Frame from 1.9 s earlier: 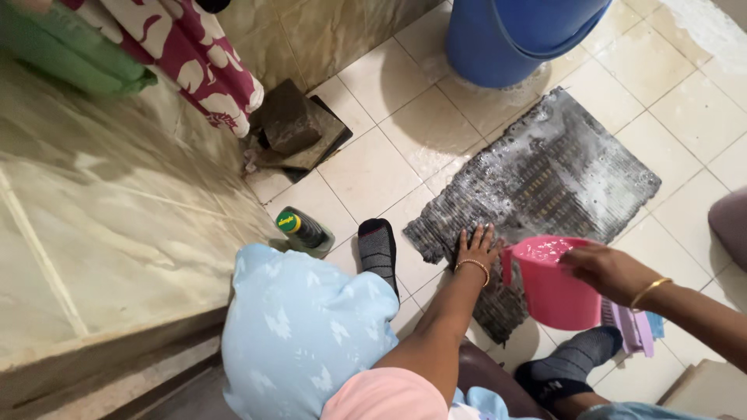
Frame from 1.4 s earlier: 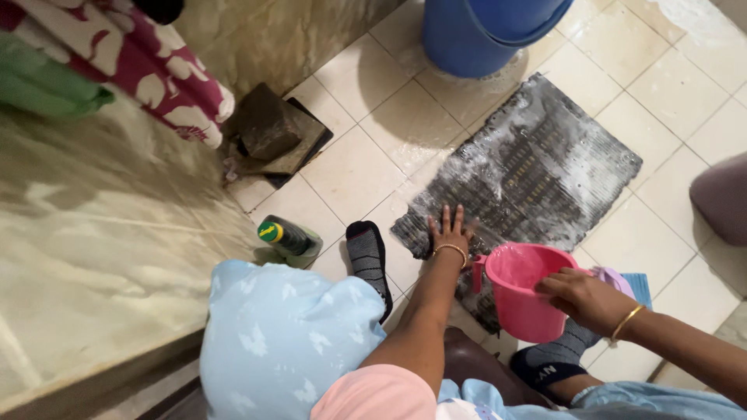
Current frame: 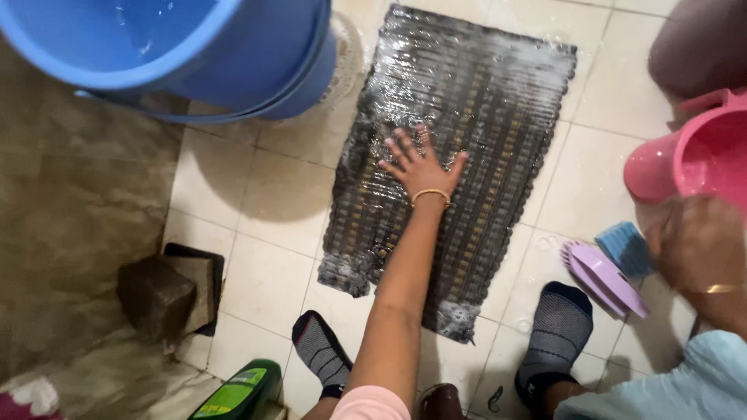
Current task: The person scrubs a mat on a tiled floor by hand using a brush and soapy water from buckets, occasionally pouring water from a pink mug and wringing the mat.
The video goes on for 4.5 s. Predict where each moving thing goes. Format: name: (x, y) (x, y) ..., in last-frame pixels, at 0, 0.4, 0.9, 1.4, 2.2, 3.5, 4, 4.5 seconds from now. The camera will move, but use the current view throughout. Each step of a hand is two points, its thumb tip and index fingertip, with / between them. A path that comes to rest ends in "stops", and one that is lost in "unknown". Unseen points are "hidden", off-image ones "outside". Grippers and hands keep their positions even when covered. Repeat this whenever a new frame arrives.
blue soap bar: (624, 249) (629, 237) (603, 226) (575, 213) (445, 194) (421, 176) (375, 221) (345, 236)
left hand: (467, 157)/(426, 125) (491, 254)/(481, 214) (439, 283)/(402, 254) (443, 282)/(406, 252) (441, 283)/(407, 255) (442, 289)/(406, 259) (444, 294)/(408, 271) (441, 293)/(407, 271)
right hand: (658, 222)/(675, 221) (626, 260)/(651, 225) (589, 245)/(639, 229) (571, 227)/(585, 200) (449, 208)/(454, 168) (433, 198)/(419, 186) (393, 241)/(374, 230) (366, 246)/(347, 241)

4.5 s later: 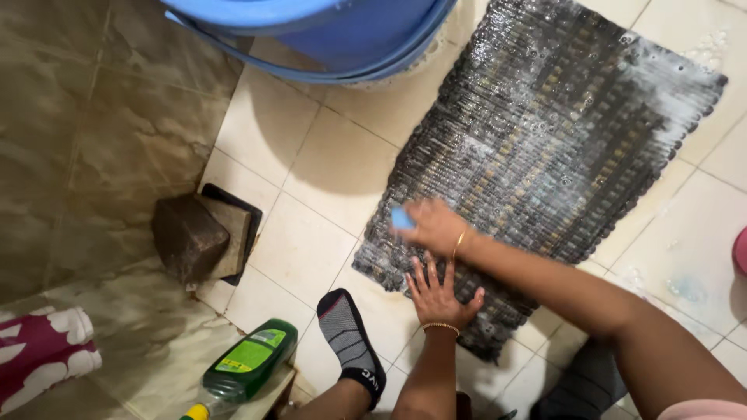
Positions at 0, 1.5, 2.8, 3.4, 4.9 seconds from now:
blue soap bar: (403, 219) (451, 119) (587, 36) outside (491, 237)
right hand: (414, 230)/(395, 220) (444, 148)/(449, 106) (551, 55)/(585, 26) (519, 29)/outside (494, 247)/(498, 221)

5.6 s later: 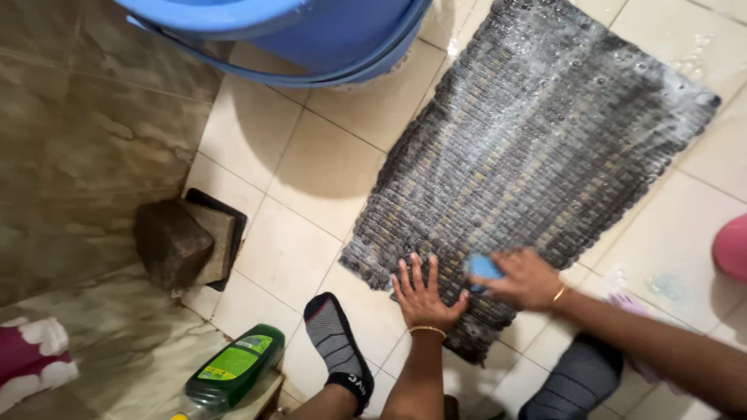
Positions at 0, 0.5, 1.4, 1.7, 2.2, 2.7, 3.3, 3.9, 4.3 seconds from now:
blue soap bar: (484, 270) (481, 212) (497, 201) (574, 121) (556, 184) (576, 161) (531, 141) (457, 126) (407, 173)
right hand: (493, 285)/(469, 273) (477, 236)/(489, 222) (489, 212)/(515, 184) (537, 142)/(557, 110) (538, 205)/(539, 188) (555, 180)/(564, 166) (524, 153)/(540, 147) (448, 155)/(444, 133) (408, 198)/(417, 182)

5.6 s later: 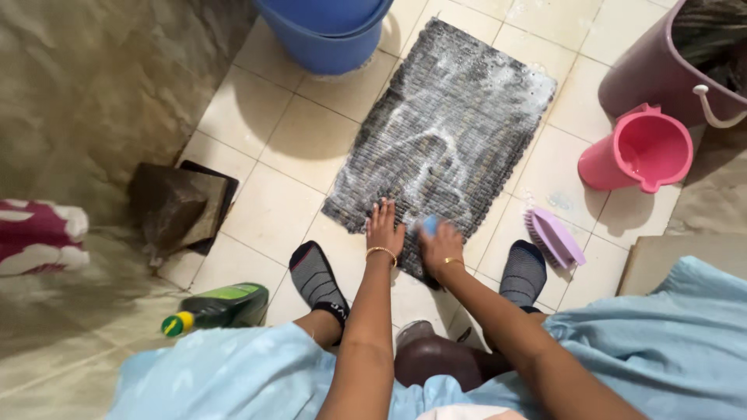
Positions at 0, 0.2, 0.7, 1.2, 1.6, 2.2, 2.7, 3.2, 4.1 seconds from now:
blue soap bar: (428, 225) (433, 231) (442, 233) (443, 215) (417, 240) (464, 181) (494, 146) (480, 119) (472, 112)
left hand: (401, 223)/(388, 198) (395, 238)/(391, 204) (407, 261)/(394, 207) (401, 255)/(396, 207) (394, 234)/(397, 205) (393, 232)/(394, 203) (393, 236)/(392, 206) (391, 226)/(390, 204) (386, 230)/(386, 205)
right hand: (431, 234)/(431, 218) (423, 247)/(424, 224) (438, 253)/(459, 224) (429, 232)/(431, 208) (427, 248)/(419, 232) (459, 195)/(467, 177) (470, 155)/(480, 133) (424, 159)/(441, 131) (456, 133)/(457, 112)

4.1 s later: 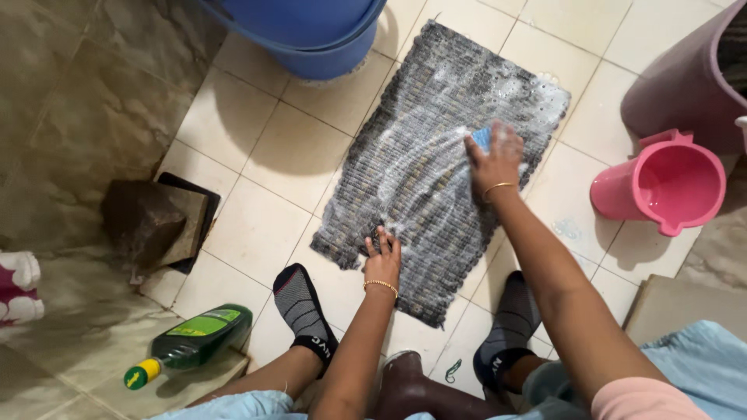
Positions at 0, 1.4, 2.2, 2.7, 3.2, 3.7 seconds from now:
blue soap bar: (481, 141) (602, 225) (579, 207) (578, 245) stops
left hand: (386, 260)/(387, 234) (388, 269)/(392, 237) (425, 266)/(385, 239) (421, 261)/(384, 237) (423, 264)/(385, 242) (418, 269)/(383, 244)
right hand: (463, 159)/(465, 135) (577, 222)/(617, 212) (571, 199)/(586, 199) (469, 100)/(520, 93) (322, 206)/(326, 167) (436, 103)/(467, 68)

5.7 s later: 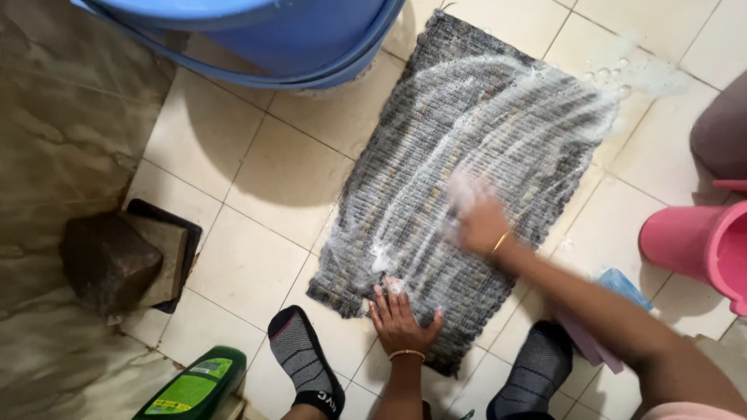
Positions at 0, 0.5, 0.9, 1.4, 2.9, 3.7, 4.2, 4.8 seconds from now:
purple scrub brush: (589, 344) (589, 344) (589, 344) (578, 355) (580, 150) (613, 122) (583, 136) (567, 171)
left hand: (436, 309)/(400, 291) (431, 307)/(394, 286) (429, 306)/(393, 284) (459, 334)/(421, 294) (475, 321)/(436, 281) (469, 319)/(434, 279) (466, 315)/(431, 275) (476, 294)/(437, 263)
right hand: (454, 224)/(453, 182) (525, 159)/(550, 113) (626, 319)/(624, 281) (561, 347)/(582, 333) (556, 190)/(568, 175) (576, 160)/(600, 138) (497, 241)/(492, 215) (529, 202)/(531, 184)

